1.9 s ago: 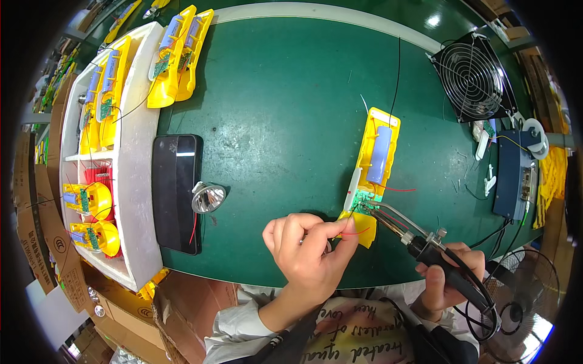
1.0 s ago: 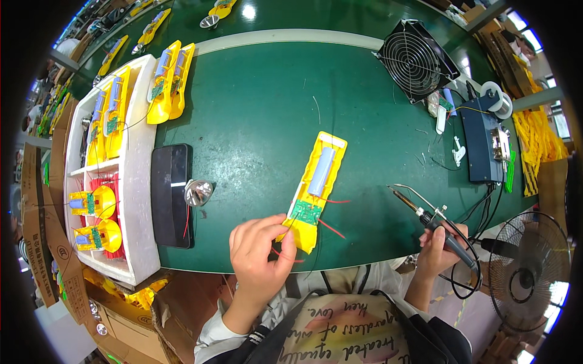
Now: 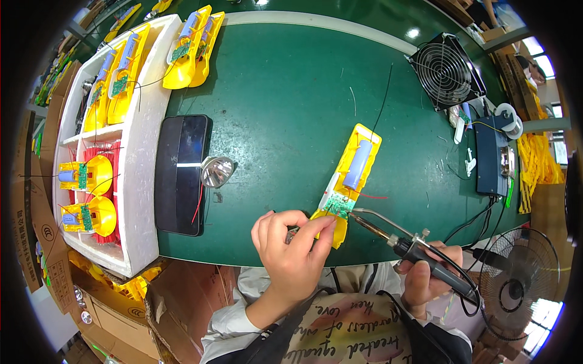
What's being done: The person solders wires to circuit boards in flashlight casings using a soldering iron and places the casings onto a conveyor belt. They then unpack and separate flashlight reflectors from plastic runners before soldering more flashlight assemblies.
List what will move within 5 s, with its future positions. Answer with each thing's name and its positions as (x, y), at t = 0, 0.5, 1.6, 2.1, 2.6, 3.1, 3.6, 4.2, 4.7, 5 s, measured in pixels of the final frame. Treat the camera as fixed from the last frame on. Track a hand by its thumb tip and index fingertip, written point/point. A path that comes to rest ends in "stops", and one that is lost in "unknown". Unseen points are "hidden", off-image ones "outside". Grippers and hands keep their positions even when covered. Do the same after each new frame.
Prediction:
soldering iron: (416, 255) (409, 249) (411, 254) (410, 252) (411, 249) (419, 254) (462, 240) (467, 213) (467, 205) (459, 216)
yellow flashlight casing with battery and circuit board: (349, 184) (349, 184) (349, 184) (349, 184) (349, 184) (349, 184) (357, 157) outside outside outside
yellow flashlight casing with battery and circuit board: (186, 48) (186, 48) (186, 48) (186, 48) (186, 48) (186, 48) (186, 48) (186, 48) (191, 33) (212, 32)
silver flashlight reflector with wires: (291, 236) (291, 239) (291, 239) (291, 240) (291, 240) (292, 240) (279, 94) (274, 16) outside outside
left hand: (325, 227)/(323, 220) (327, 230)/(323, 223) (327, 231)/(322, 222) (324, 230)/(323, 223) (326, 230)/(323, 223) (325, 228)/(323, 222) (338, 198)/(318, 171) outside (195, 61)/(172, 65) (209, 79)/(200, 81)
right hand: (420, 262)/(434, 251) (411, 254)/(425, 245) (410, 264)/(428, 250) (412, 263)/(429, 249) (418, 256)/(431, 243) (427, 265)/(438, 250) (472, 244)/(467, 236) (474, 218)/(469, 221) (474, 207)/(468, 210) (465, 219)/(463, 216)

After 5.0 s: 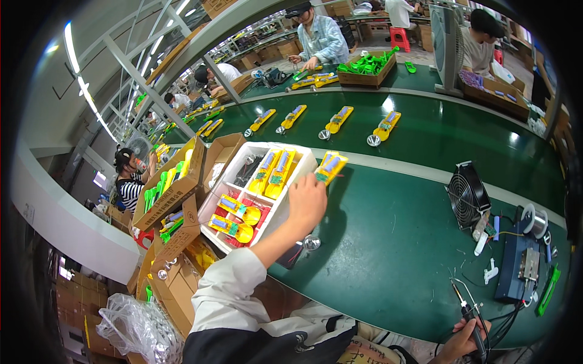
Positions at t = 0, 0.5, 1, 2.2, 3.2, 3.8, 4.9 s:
soldering iron: (469, 316) (474, 335) (465, 334) (452, 327) (411, 312) stops
yellow flashlight casing with battery and circuit board: (328, 171) (387, 260) stops
silver flashlight reflector with wires: (312, 243) (312, 243) (312, 243) (333, 246) (341, 260) stops
left hand: (324, 194)/(320, 193) (354, 285)/(350, 278) (301, 260)/(298, 256) (350, 270)/(350, 266) (368, 282)/(365, 278) stops
right hand: (473, 319)/(474, 317) (479, 341)/(480, 338) (470, 340)/(473, 337) (449, 328)/(456, 330) (409, 313)/(423, 314) (408, 308)/(422, 309) (405, 313)/(422, 314)

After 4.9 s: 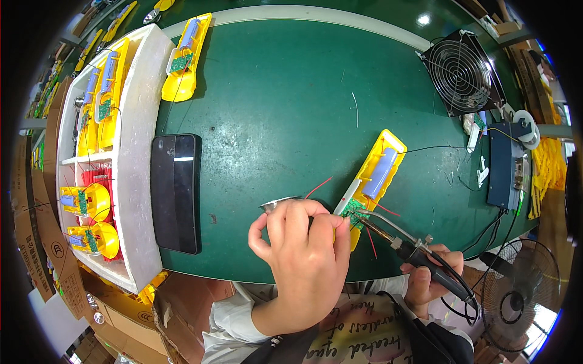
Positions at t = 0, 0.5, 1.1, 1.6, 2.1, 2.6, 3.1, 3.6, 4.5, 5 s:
soldering iron: (419, 258) (419, 251) (428, 252) (442, 253) (455, 247) (453, 247) (441, 265) (430, 263) (424, 266) (425, 266)
silver flashlight reflector with wires: (279, 205) (277, 205) (277, 204) (273, 206) (275, 214) (277, 222) (298, 220) hidden hidden hidden
left hand: (338, 224)/(335, 227) (339, 226)/(334, 226) (337, 226)/(333, 228) (334, 223)/(331, 223) (301, 191)/(288, 178) (297, 211)/(297, 202) (327, 235)/(332, 229) (332, 243)/(336, 244) (336, 242)/(338, 242) (335, 242)/(340, 240)
right hand: (416, 268)/(434, 257) (428, 260)/(430, 244) (436, 261)/(439, 244) (453, 263)/(453, 247) (461, 252)/(464, 249) (456, 250)/(459, 249) (448, 278)/(455, 262) (440, 272)/(449, 259) (423, 280)/(443, 264) (422, 282)/(444, 265)

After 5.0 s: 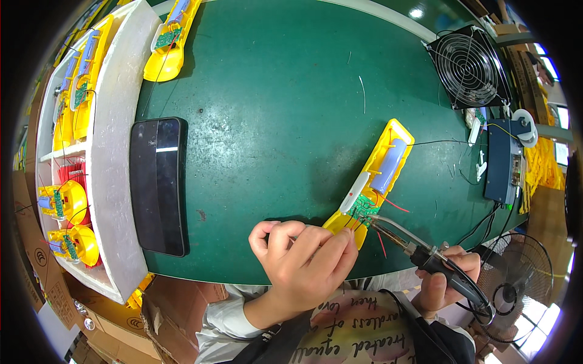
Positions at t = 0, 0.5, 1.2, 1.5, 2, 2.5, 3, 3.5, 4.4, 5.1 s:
soldering iron: (432, 262) (435, 264) (438, 264) (443, 265) (466, 254) (476, 225) (472, 196) (480, 209) hidden (468, 209)
yellow flashlight casing with battery and circuit board: (373, 186) (373, 186) (373, 186) (374, 187) (389, 187) outside outside stops
yellow flashlight casing with battery and circuit board: (171, 36) (171, 36) (171, 36) (171, 36) (171, 36) (171, 36) (171, 36) (241, 43) (363, 170) (363, 170)
silver flashlight reflector with wires: hidden hidden hidden hidden hidden (274, 5) outside stops
silver flashlight reflector with wires: hidden hidden hidden hidden hidden hidden hidden hidden (81, 296) (88, 321)
left hand: (337, 237)/(344, 236) (337, 237)/(341, 237) (334, 235)/(338, 232) (330, 232)/(332, 232) (361, 220)/(342, 191) outside outside (252, 82)/(215, 70) (85, 298)/(78, 303) (85, 316)/(82, 319)
right hand: (430, 278)/(449, 260) (433, 282)/(455, 263) (450, 279)/(455, 262) (450, 281)/(459, 264) (475, 263)/(472, 252) (483, 229)/(477, 226) (483, 219)/(478, 217) (486, 220)/(482, 216) (455, 191)/(455, 185) (472, 210)/(473, 209)

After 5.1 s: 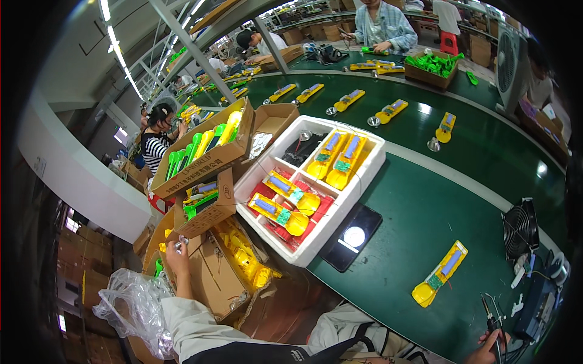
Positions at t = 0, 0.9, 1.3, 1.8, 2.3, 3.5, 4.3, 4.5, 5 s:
soldering iron: (495, 328) (486, 342) (485, 344) (482, 344) (477, 340) (476, 349) (462, 303) (463, 301) (468, 325)
silver flashlight reflector with wires: (180, 246) (386, 247) (380, 280) (378, 281) (376, 282) (387, 290) (408, 323) (415, 323) (397, 301)
left hand: (184, 242)/(177, 240) (391, 253)/(393, 235) (384, 287)/(388, 272) (392, 286)/(394, 283) (390, 284)/(391, 281) (403, 288)/(403, 285) (425, 327)/(427, 323) (428, 328)/(430, 322) (413, 297)/(413, 294)
right hand: (497, 327)/(499, 331) (489, 346)/(490, 344) (487, 348)/(489, 347) (485, 346)/(486, 347) (480, 340)/(483, 340) (480, 348)/(482, 349) (456, 310)/(466, 308) (460, 307)/(468, 306) (467, 329)/(477, 329)

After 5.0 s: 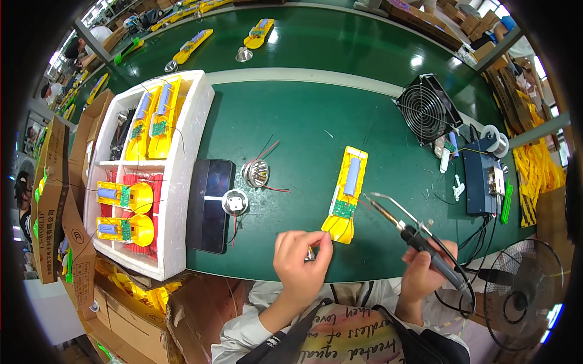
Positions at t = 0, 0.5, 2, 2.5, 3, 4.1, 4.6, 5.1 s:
soldering iron: (419, 243) (405, 251) (415, 250) (449, 243) (420, 248) (403, 243) (412, 246) (446, 245)
left hand: (327, 238)/(325, 237) (335, 233)/(332, 230) (338, 232)/(335, 232) (330, 233)/(330, 230) (335, 232)/(333, 230) unknown
right hand: (422, 251)/(433, 241) (400, 261)/(418, 252) (417, 254)/(430, 250) (452, 244)/(459, 245) (425, 255)/(439, 245) (406, 252)/(421, 241) (418, 254)/(432, 244) (450, 246)/(455, 246)

